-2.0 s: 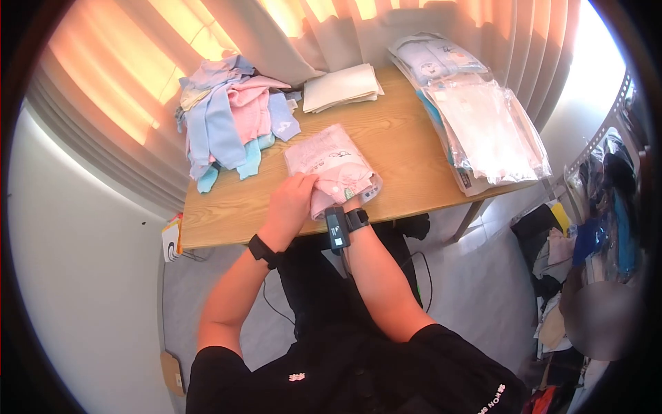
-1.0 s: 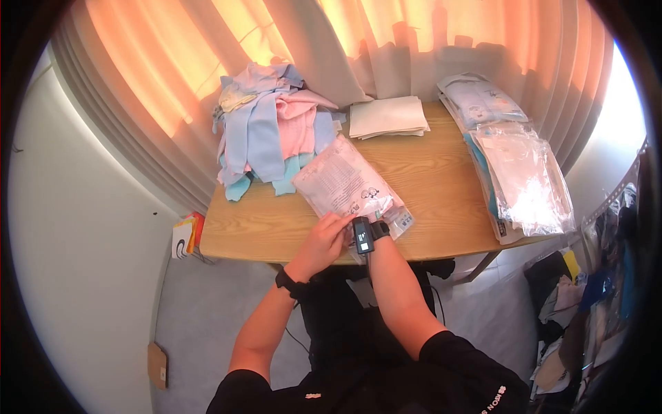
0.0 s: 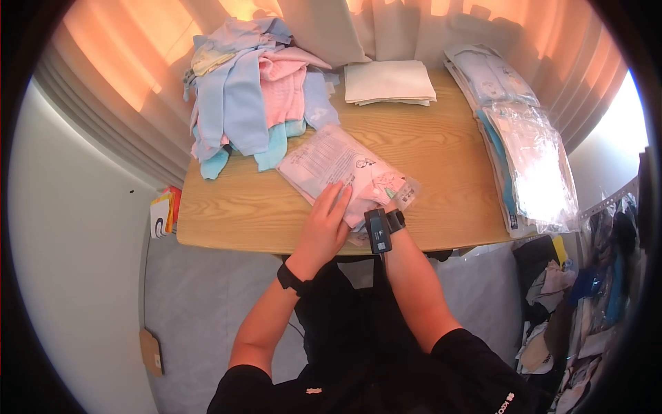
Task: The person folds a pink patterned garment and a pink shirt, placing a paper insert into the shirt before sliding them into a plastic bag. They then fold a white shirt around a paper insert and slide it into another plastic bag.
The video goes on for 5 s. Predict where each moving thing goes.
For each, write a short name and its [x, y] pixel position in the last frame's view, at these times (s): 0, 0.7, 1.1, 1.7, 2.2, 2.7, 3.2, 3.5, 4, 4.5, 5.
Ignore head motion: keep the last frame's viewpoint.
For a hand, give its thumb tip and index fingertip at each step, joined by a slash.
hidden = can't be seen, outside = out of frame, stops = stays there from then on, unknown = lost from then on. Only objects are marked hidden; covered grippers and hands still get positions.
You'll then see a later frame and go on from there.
pink patterned shirt: [346, 179] [324, 161] [320, 159] [323, 154] [327, 165] [326, 165] [328, 168] [325, 166] [344, 219] [362, 188] [381, 181]
clear printed plastic bag: [343, 175] [328, 162] [324, 162] [327, 158] [330, 168] [329, 168] [332, 171] [328, 169] [349, 227] [357, 172] [379, 173]
left hand: [342, 218]/[350, 189] [322, 215]/[333, 191] [270, 162]/[270, 158] [293, 168]/[304, 166] [291, 144]/[294, 147] [295, 141]/[294, 141] [284, 143]/[288, 144] [321, 228]/[320, 191] [330, 258]/[343, 244] [304, 144]/[298, 125] [361, 166]/[353, 142]
right hand: [375, 163]/[359, 156] [348, 128]/[330, 121] [346, 129]/[328, 122] [350, 127]/[331, 120] [347, 129]/[328, 122] [343, 129]/[324, 123] [358, 210]/[347, 197] [361, 204]/[364, 178] [442, 258]/[445, 249] [413, 268]/[408, 226] [421, 223]/[415, 212]

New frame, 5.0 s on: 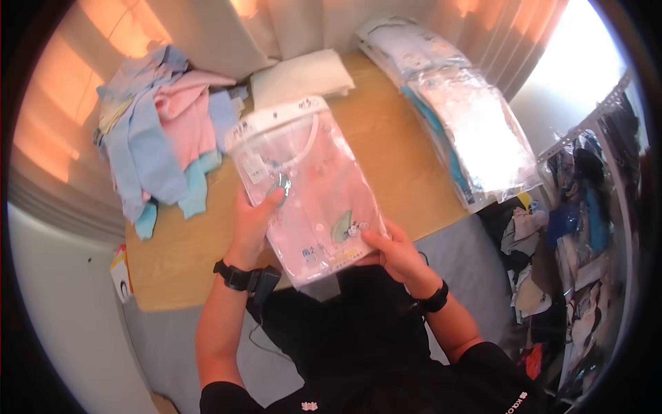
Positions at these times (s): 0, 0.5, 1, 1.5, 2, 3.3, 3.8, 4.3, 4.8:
pink patterned shirt: [310, 197] [388, 57] [432, 46] [411, 37] [417, 39] stops
clear printed plastic bag: [306, 188] [387, 52] [430, 44] [410, 35] [417, 38] stops
pale sleeveless shirt with yellow trim: [129, 81] [129, 81] [129, 81] [129, 81] [129, 81] [130, 79] [287, 101] [285, 202] [314, 251]
left hand: [281, 192]/[267, 165] [259, 142]/[285, 144] [266, 148]/[283, 146] [268, 150]/[283, 147] [266, 151]/[281, 147] [128, 64]/[129, 66] [189, 86]/[202, 59] [238, 226]/[262, 206] [241, 286]/[232, 262]
right hand: [366, 233]/[356, 220] [429, 98]/[428, 83] [418, 58]/[416, 55] [396, 53]/[398, 48] [352, 74]/[354, 73] [291, 152]/[282, 147] [291, 187]/[280, 148] [325, 160]/[287, 172] [396, 207]/[360, 200]

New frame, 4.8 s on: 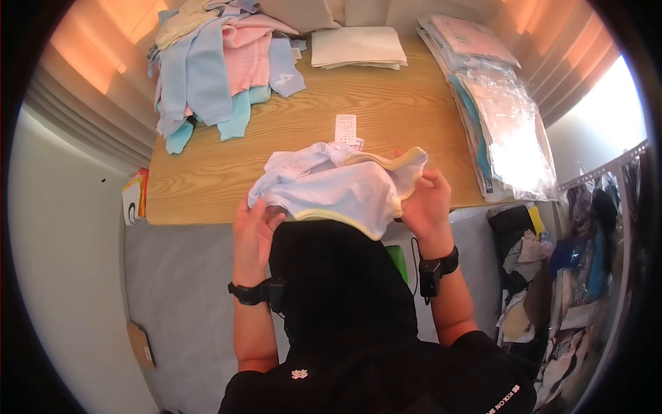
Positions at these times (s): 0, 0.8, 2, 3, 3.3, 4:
pale sleeveless shirt with yellow trim: [339, 188] [424, 238] [229, 383] [428, 317] [402, 399] [347, 158]
left hand: [263, 201]/[259, 181] [330, 246]/[313, 218] [117, 274]/[151, 225] [296, 272]/[283, 252] [193, 308]/[151, 307] [325, 138]/[321, 106]
right hand: [425, 166]/[394, 153] [484, 257]/[475, 218] unknown

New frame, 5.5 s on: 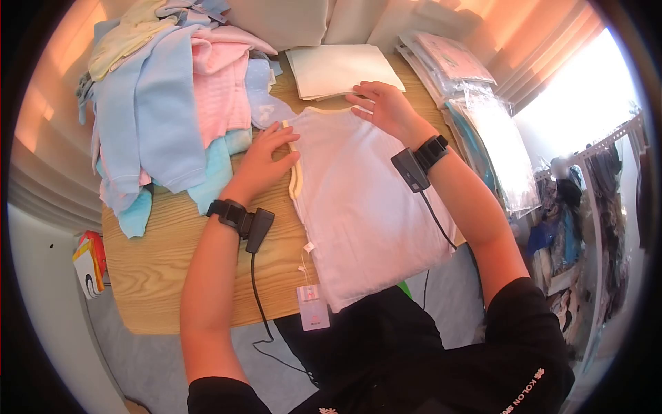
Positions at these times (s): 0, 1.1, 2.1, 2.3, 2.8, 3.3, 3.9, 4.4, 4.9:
white paper insert: [341, 68] [342, 70] [375, 180] [368, 178] stops
left hand: [295, 158]/[298, 138] [292, 156]/[297, 140] [290, 148]/[296, 135] [301, 160]/[298, 139] [342, 189]/[334, 148] [351, 224]/[351, 177] unknown
right hand: [365, 85]/[362, 85] [367, 94]/[363, 92] [416, 155]/[412, 156] [410, 157]/[408, 153] [417, 156]/[425, 145] [408, 162]/[409, 150] [448, 223]/[452, 218] [437, 277]/[431, 258] [408, 254]/[406, 222]

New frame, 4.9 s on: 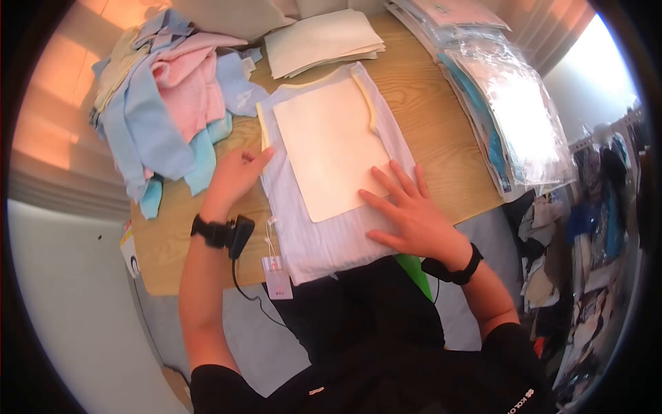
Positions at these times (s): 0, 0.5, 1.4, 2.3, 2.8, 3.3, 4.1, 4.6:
pale sleeveless shirt with yellow trim: [333, 176] [338, 175] [352, 175] [354, 180] [358, 181] [355, 179] [359, 181] [359, 183]
left hand: [270, 156]/[252, 161] [274, 136]/[265, 123] [317, 235]/[298, 223] [322, 277]/[296, 252] [310, 274]/[275, 254] [314, 264]/[292, 251] [314, 265]/[287, 254] [315, 264]/[295, 258]
right hand: [374, 232]/[367, 195] [379, 232]/[375, 197] [383, 236]/[378, 215] [431, 246]/[414, 225] [430, 244]/[418, 226] stops

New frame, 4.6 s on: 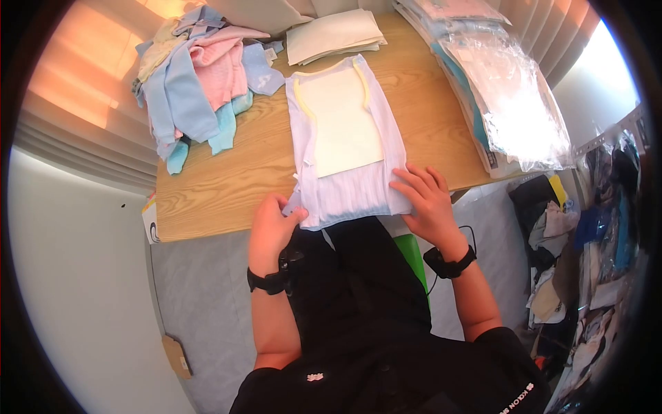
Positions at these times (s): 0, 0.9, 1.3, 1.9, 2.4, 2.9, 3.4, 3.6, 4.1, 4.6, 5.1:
pale sleeveless shirt with yellow trim: [345, 145] [345, 146] [346, 143] [346, 150] [343, 143] [337, 134] [347, 139] stops
left hand: [302, 214]/[286, 207] [325, 218]/[305, 209] [326, 235]/[329, 213] [305, 217]/[316, 201] [300, 169]/[293, 155] [282, 144]/[271, 124] [303, 95]/[297, 85] [302, 94]/[297, 85] [298, 95]/[302, 84] [294, 96]/[305, 89] [297, 96]/[302, 90]
right hand: [412, 207]/[395, 185] [417, 206]/[395, 195] [410, 207]/[394, 198] [402, 205]/[394, 196] [394, 153]/[396, 139] [388, 121]/[390, 97] [372, 72]/[372, 60] [369, 74]/[366, 64] [372, 74]/[364, 65] [378, 80]/[365, 77] [371, 77]/[369, 77]

